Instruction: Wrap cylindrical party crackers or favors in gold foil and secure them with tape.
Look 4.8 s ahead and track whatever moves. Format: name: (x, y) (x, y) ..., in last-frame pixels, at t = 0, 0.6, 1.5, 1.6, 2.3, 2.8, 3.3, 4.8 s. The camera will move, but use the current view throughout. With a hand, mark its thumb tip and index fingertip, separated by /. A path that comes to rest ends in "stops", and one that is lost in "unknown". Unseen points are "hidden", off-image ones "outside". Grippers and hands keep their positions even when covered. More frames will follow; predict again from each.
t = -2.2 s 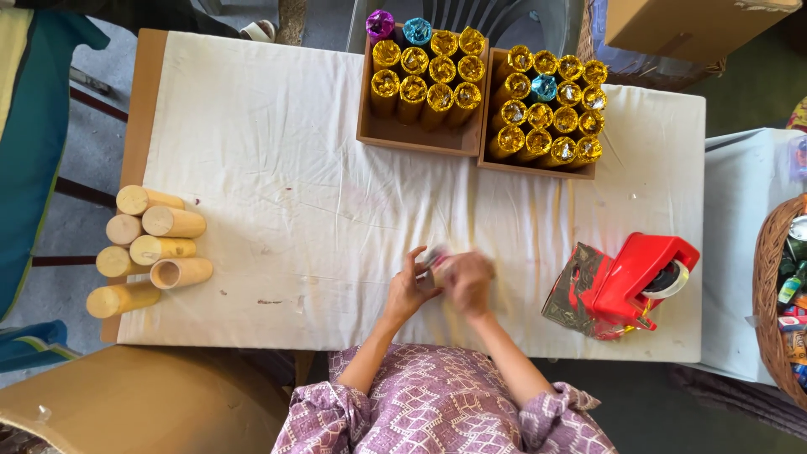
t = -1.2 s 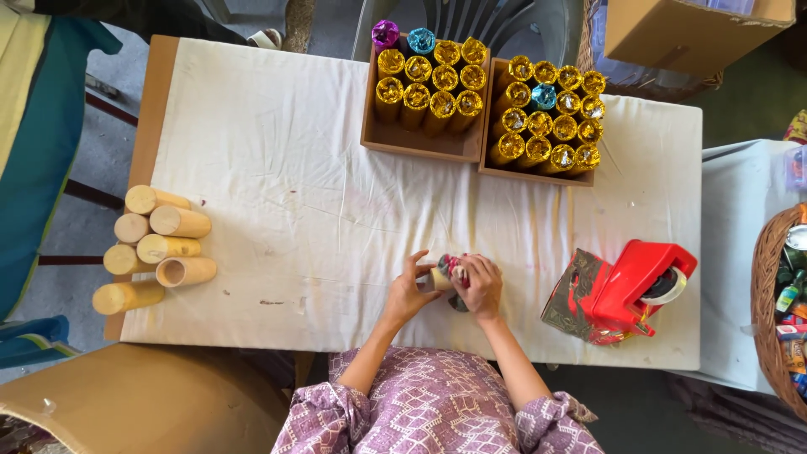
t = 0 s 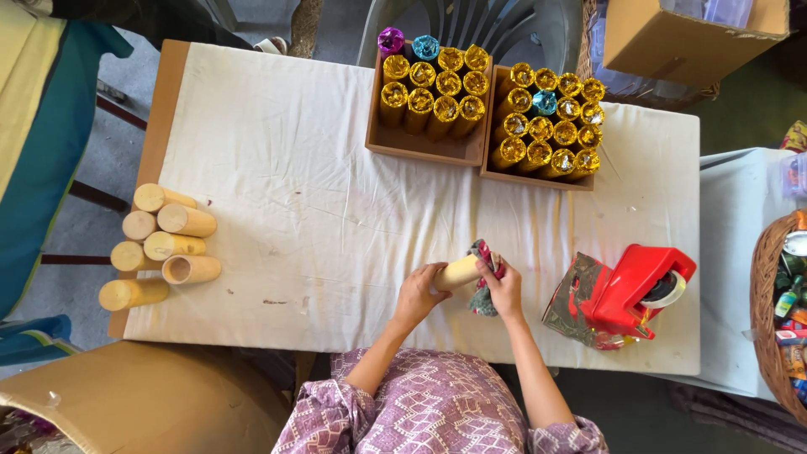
beige cylindrical tube: (458, 272) (443, 279) (445, 276) (446, 275) (449, 279) (453, 278) (449, 271) (450, 278)
red and grey cloth: (485, 272) (459, 269) (457, 265) (462, 260) (466, 269) (480, 270) (437, 280) (440, 279)
left hand: (450, 298)/(446, 266) (444, 291)/(425, 258) (445, 292)/(424, 259) (446, 293)/(424, 260) (443, 297)/(423, 261) (441, 298)/(423, 261) (439, 291)/(419, 256) (432, 286)/(428, 254)
right hand: (477, 262)/(481, 262) (456, 258)/(464, 253) (456, 251)/(464, 258) (464, 242)/(471, 253) (463, 264)/(471, 257) (476, 264)/(486, 263) (440, 281)/(444, 263) (439, 281)/(446, 259)

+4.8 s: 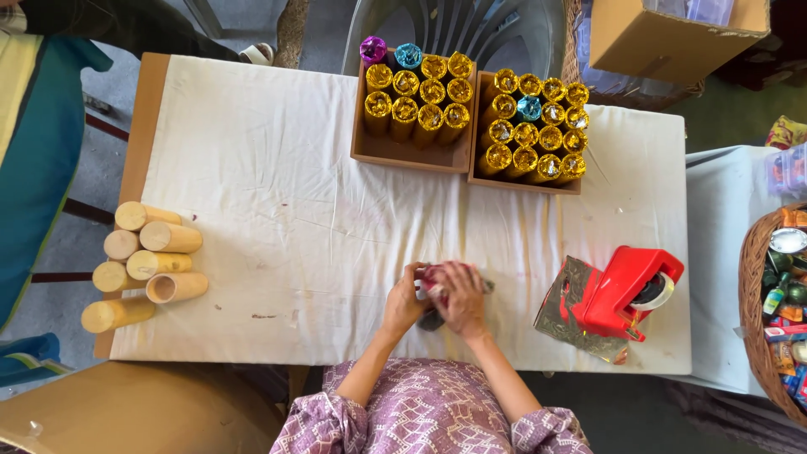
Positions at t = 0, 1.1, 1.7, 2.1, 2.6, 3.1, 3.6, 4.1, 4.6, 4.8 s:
red and grey cloth: (434, 288) (449, 280) (470, 272) (465, 273) (481, 276) (450, 290) (464, 269) (466, 287) (444, 289) (465, 284)
left hand: (427, 294)/(421, 262) (437, 300)/(418, 265) (440, 302)/(420, 269) (464, 297)/(446, 261) (444, 297)/(435, 261) (417, 291)/(427, 286) (439, 298)/(427, 271) (438, 308)/(420, 276) stops
right hand: (433, 289)/(439, 267) (447, 267)/(457, 268) (472, 251)/(476, 260) (465, 260)/(459, 260) (470, 271)/(474, 267) (437, 293)/(448, 281) (466, 252)/(473, 261) (461, 263)/(468, 269) (426, 303)/(430, 280) (463, 268)/(470, 264)

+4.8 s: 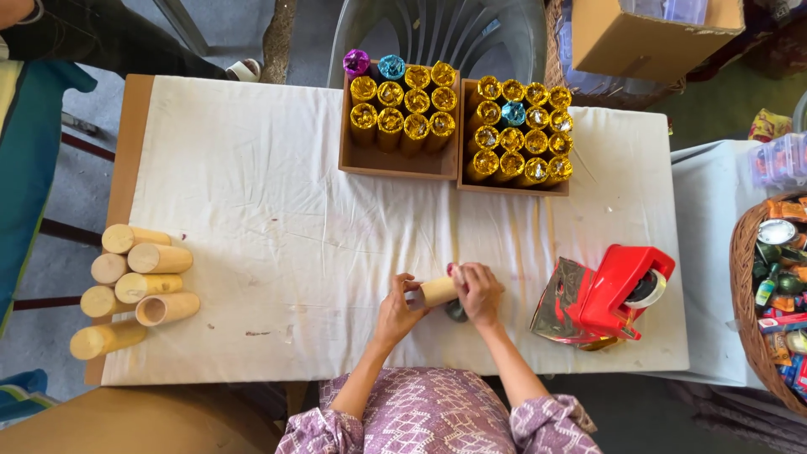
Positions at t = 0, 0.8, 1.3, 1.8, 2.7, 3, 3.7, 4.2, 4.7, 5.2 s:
red and grey cloth: (456, 288) (456, 287) (475, 286) (462, 283) (454, 291) (472, 292) (455, 307) (475, 287) (461, 299) (496, 273)
left hand: (431, 308)/(410, 276) (446, 293)/(431, 265) (430, 302)/(423, 275) (430, 302)/(424, 278) (450, 303)/(432, 268) (433, 306)/(426, 273) (460, 305)/(440, 271) (452, 305)/(444, 265) (451, 303)/(439, 282) (452, 292)/(427, 268)
right hand: (454, 273)/(460, 268) (443, 280)/(460, 262) (462, 275)/(477, 264) (457, 262)/(464, 259) (437, 288)/(451, 268) (462, 277)/(467, 267) (485, 280)/(457, 273) (462, 279)/(474, 271) (442, 292)/(461, 290) (518, 266)/(508, 262)

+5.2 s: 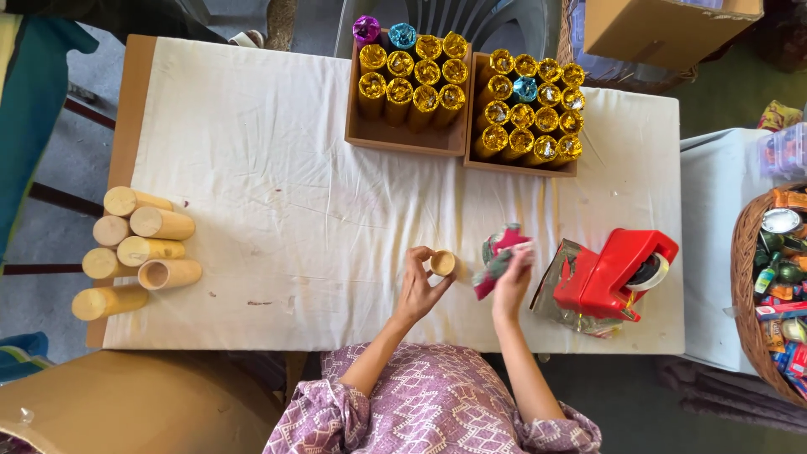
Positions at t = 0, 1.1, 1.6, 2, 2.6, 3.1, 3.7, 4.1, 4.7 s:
beige cylindrical tube: (441, 265) (450, 262) (441, 267) (447, 262) (449, 278) (438, 270) (447, 248) (446, 255) (447, 282)
red and grey cloth: (499, 257) (439, 270) (452, 263) (478, 265) (472, 267) (454, 273) (465, 268) stops
left hand: (455, 274)/(431, 250) (423, 278)/(415, 249) (436, 287)/(422, 251) (428, 281)/(427, 259) (442, 297)/(431, 276) (430, 284)/(423, 257) (436, 278)/(430, 249) (437, 268)/(426, 248) (439, 300)/(432, 292)
right hand: (522, 251)/(512, 247) (420, 290)/(421, 272) (442, 269)/(452, 262) (475, 249)/(482, 248) (467, 250)/(473, 251) (436, 274)/(442, 255) (458, 259)/(464, 249) (466, 284)/(458, 275) (453, 269)/(461, 260)

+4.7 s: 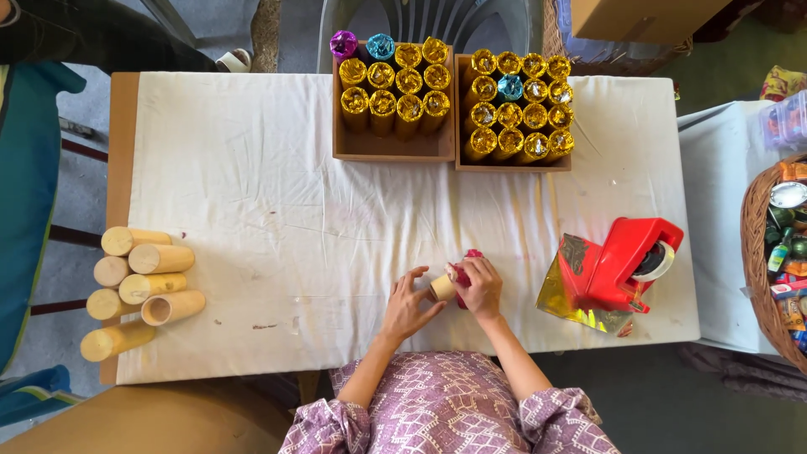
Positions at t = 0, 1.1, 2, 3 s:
beige cylindrical tube: (445, 286) (442, 273) (446, 276) (457, 244)
red and grey cloth: (464, 275) (464, 274) (475, 274) (485, 281)
left hand: (439, 306)/(431, 298) (436, 289)/(418, 268) (436, 288)/(422, 265) (467, 259)/(458, 229)
right hand: (450, 272)/(458, 264) (462, 254)/(471, 255) (464, 260)/(479, 260) (507, 257)/(496, 257)

